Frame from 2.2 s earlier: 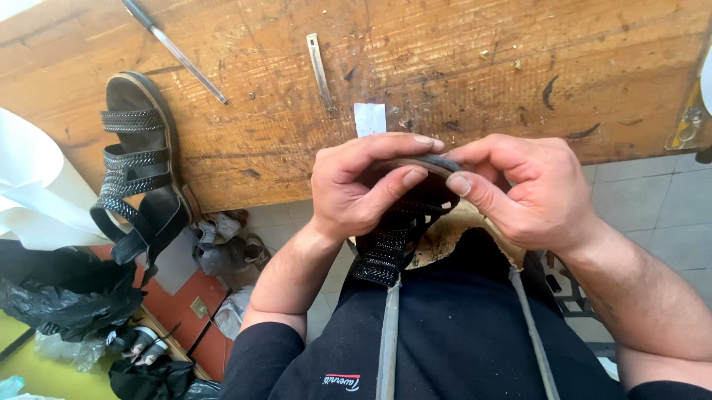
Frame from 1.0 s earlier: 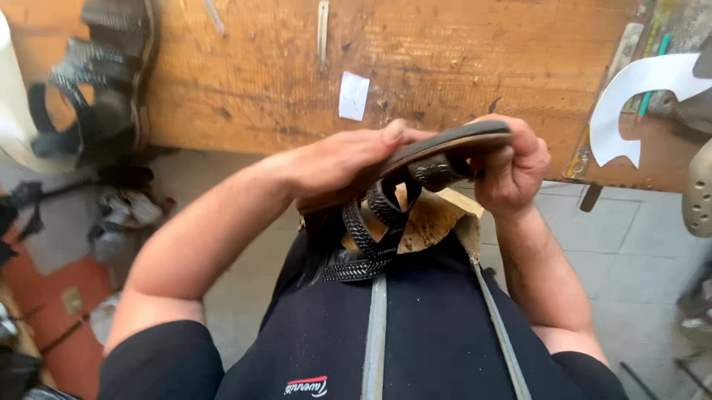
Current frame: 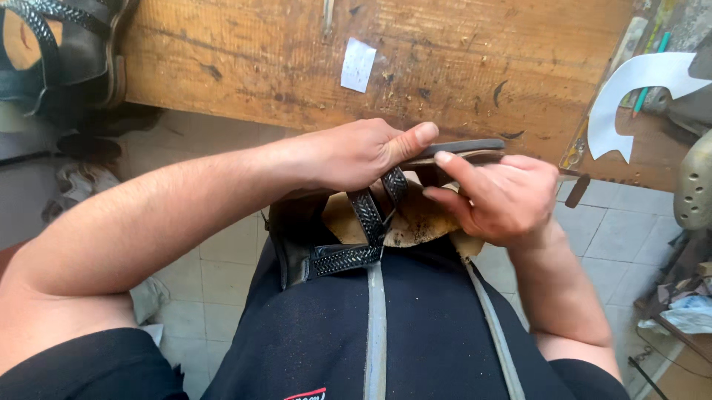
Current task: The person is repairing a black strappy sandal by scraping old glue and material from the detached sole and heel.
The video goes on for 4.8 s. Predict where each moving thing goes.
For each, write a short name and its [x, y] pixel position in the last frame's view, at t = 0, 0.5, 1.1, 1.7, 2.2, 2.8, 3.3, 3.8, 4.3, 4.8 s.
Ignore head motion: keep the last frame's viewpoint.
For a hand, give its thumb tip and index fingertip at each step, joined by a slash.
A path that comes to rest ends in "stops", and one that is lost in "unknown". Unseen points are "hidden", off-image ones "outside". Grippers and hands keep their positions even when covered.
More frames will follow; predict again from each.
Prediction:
black strappy sandal: [376, 198] [352, 201] [287, 102] [249, 59] [248, 54] [255, 60] [251, 67] [244, 77] [200, 106] [226, 154]
left hand: [436, 128]/[400, 189] [406, 123]/[398, 176] [332, 91]/[279, 85] [264, 69]/[274, 55] [277, 75]/[279, 67] [271, 78]/[279, 72] [270, 90]/[279, 79] [219, 114]/[170, 76] [23, 12]/outside [96, 116]/[144, 21]
right hand: [434, 189]/[452, 157] [444, 228]/[421, 178] [327, 123]/[360, 123] [323, 119]/[351, 115] [317, 91]/[330, 81] [305, 76]/[317, 93] [307, 84]/[330, 102] [272, 98]/[298, 74] [292, 108]/[307, 107] [296, 147]/[311, 144]

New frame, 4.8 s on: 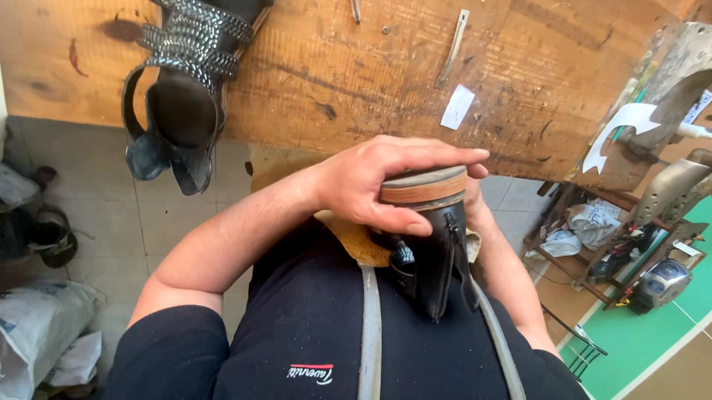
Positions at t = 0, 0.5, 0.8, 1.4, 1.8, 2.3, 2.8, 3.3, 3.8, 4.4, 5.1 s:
black strappy sandal: [428, 222] [428, 226] [429, 226] [415, 236] [441, 215] [425, 194] [453, 198] [456, 198] [451, 201] [462, 196] [496, 200]
left hand: [427, 236]/[480, 153] [436, 217]/[477, 151] [432, 212]/[478, 151] [418, 220]/[479, 174] [434, 187]/[479, 154] [545, 268]/[511, 180] [502, 261]/[497, 184] [493, 266]/[495, 200] [494, 268]/[502, 204] [508, 273]/[515, 204] [524, 251]/[542, 189]
right hand: [434, 192]/[438, 186] [415, 196]/[417, 183] [412, 195]/[412, 177] [412, 203]/[407, 167] [488, 188]/[458, 142] [442, 265]/[472, 148] [425, 272]/[471, 165] [435, 272]/[467, 178] [451, 250]/[460, 176] [452, 291]/[479, 180] [537, 231]/[543, 209]

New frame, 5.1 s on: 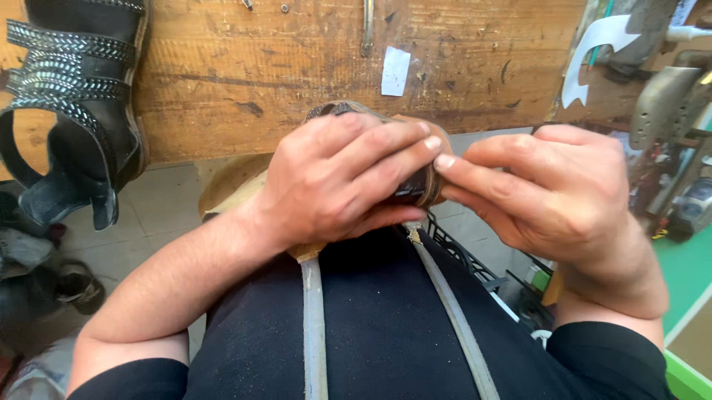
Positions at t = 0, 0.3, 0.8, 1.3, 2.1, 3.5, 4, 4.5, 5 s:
black strappy sandal: [389, 167] [397, 166] [399, 166] [399, 165] [412, 153] [408, 156] [423, 158] [418, 164] [431, 136]
left hand: [428, 217]/[433, 142] [439, 206]/[435, 137] [441, 200]/[432, 131] [448, 190]/[435, 132] [441, 187]/[440, 124] [443, 179]/[441, 137] [450, 187]/[447, 142] [453, 180]/[447, 140] [431, 156]/[437, 100]
right hand: [443, 190]/[443, 164] [450, 168]/[452, 156] [445, 160]/[445, 133] [474, 134]/[490, 174] [476, 213]/[488, 212] [458, 148]/[489, 160] [453, 172]/[457, 165] [455, 176]/[465, 181] [459, 180]/[440, 190]

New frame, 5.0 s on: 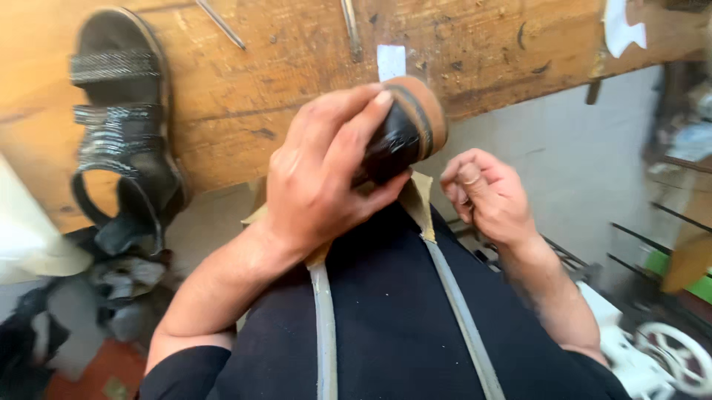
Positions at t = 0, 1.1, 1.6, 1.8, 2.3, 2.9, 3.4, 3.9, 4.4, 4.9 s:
black strappy sandal: [392, 133] [364, 107] [363, 129] [361, 129] [368, 127] [378, 123] [382, 121] [397, 110] [347, 142] [371, 127]
left hand: [404, 152]/[381, 100] [419, 153]/[404, 120] [392, 150]/[400, 139] [395, 157]/[407, 145] [397, 160]/[406, 143] [392, 151]/[403, 145] [399, 146]/[409, 139] [410, 130]/[416, 125] [364, 155]/[389, 155] [389, 173]/[409, 148]
right hand: [466, 166]/[452, 179] [449, 104]/[451, 82] [422, 139]/[414, 120] [424, 134]/[414, 120] [427, 130]/[413, 119] [429, 138]/[428, 127] [428, 134]/[426, 133] [433, 134]/[431, 128] [444, 132]/[429, 126] [430, 128]/[436, 134]

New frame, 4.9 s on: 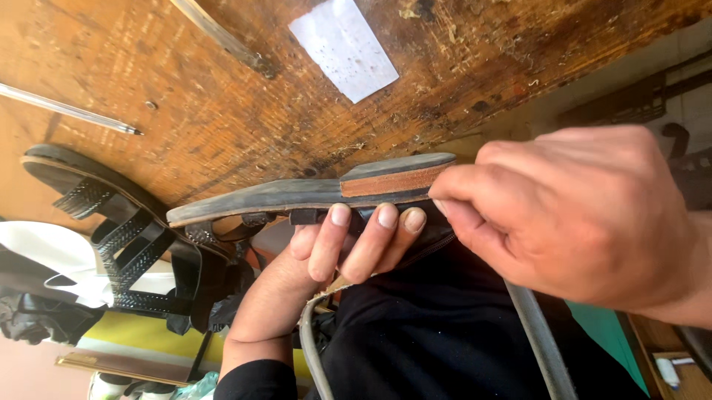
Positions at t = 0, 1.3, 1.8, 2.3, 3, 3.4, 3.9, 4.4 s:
black strappy sandal: [323, 206] [316, 212] [353, 321] outside outside outside outside outside
left hand: [414, 214]/[413, 211] [368, 206]/[385, 170] [370, 393]/[354, 359] outside outside outside outside outside
right hand: [443, 181]/[458, 195] [500, 163]/[509, 167] [422, 336]/[420, 291] outside outside outside outside outside

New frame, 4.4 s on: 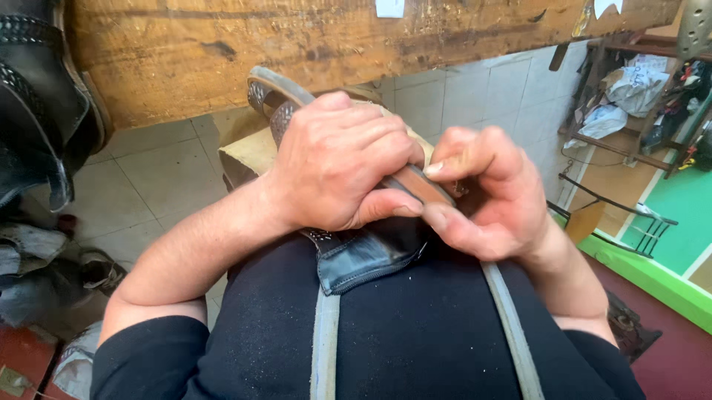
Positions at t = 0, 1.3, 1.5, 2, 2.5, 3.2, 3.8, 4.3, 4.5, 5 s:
black strappy sandal: [356, 200] [371, 197] [352, 188] [314, 194] [324, 186] [351, 173] [356, 173] [312, 141] [307, 160] [323, 183]
left hand: [413, 211]/[409, 158] [405, 144]/[405, 152] [351, 121]/[377, 135] [249, 93]/[336, 124] [257, 89]/[341, 110] [295, 91]/[363, 103] [291, 109]/[362, 104] outside/[321, 35] outside/[307, 66] [244, 23]/[332, 81]
right hand: [437, 209]/[448, 173] [439, 205]/[453, 179] [433, 196]/[419, 150] [375, 189]/[354, 123] [388, 182]/[369, 122] [396, 155]/[412, 114] [426, 156]/[406, 113] [387, 108]/[366, 48] [399, 120]/[373, 38] [398, 189]/[326, 44]

